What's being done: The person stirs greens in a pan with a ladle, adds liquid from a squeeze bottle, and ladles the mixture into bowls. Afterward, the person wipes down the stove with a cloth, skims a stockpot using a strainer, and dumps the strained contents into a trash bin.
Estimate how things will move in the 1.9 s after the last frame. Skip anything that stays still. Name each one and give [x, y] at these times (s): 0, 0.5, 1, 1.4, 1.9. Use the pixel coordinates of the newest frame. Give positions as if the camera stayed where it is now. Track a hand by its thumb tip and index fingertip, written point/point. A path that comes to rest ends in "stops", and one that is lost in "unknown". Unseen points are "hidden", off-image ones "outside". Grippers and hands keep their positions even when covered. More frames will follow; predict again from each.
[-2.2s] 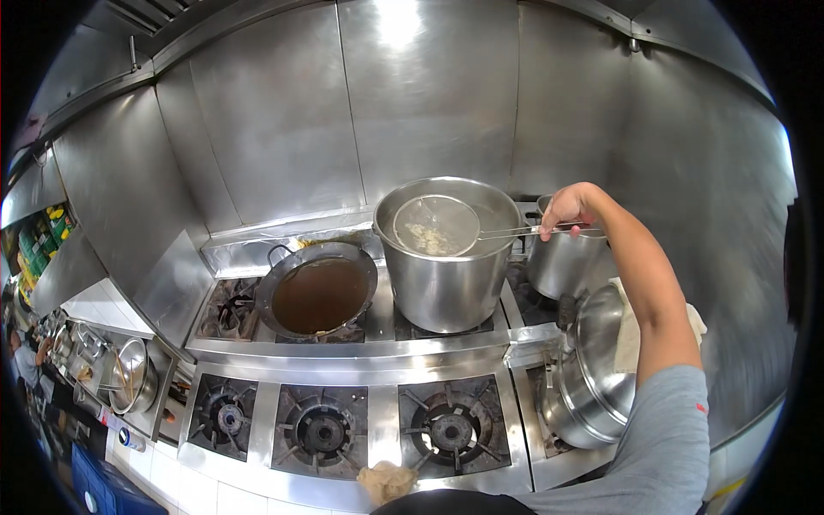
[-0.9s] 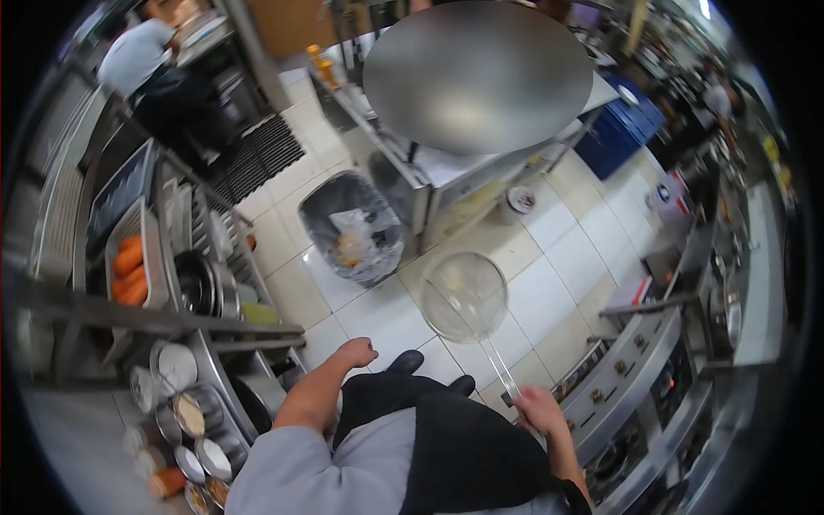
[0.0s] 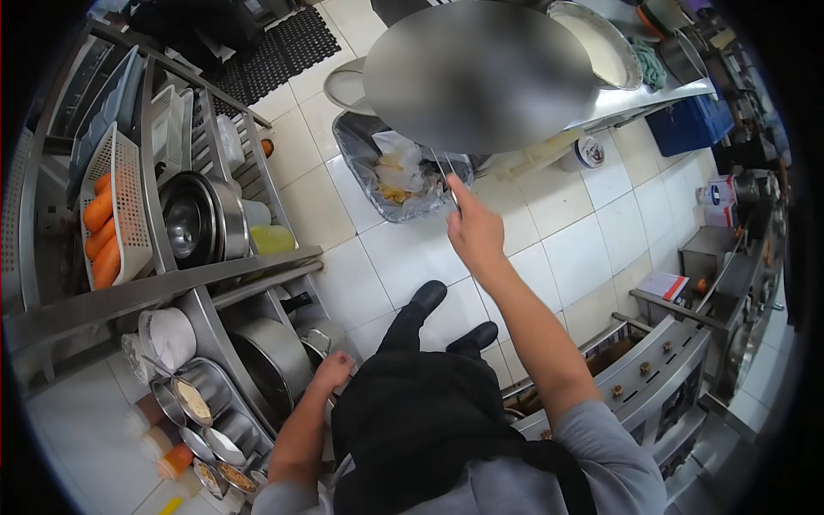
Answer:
long-handled metal mesh strainer: [353, 89] [399, 106] [545, 146] [739, 304] hidden
left hand: [353, 361]/[349, 360] [376, 345]/[371, 343] [405, 335]/[397, 330] [492, 340]/[482, 326] [562, 351]/[558, 342]
right hand: [457, 224]/[450, 189] [482, 267]/[477, 234] [567, 363]/[564, 324] [634, 449]/[645, 423] outside

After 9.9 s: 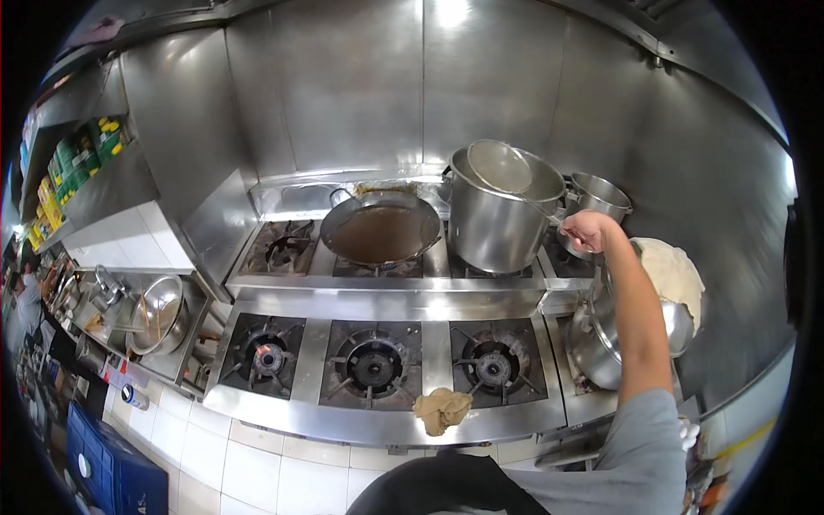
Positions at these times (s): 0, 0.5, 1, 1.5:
long-handled metal mesh strainer: [503, 171] [451, 184] [127, 298] [95, 302]
right hand: [563, 227]/[568, 230] [492, 237]/[489, 239] [169, 319]/[169, 321] [115, 298]/[115, 296]

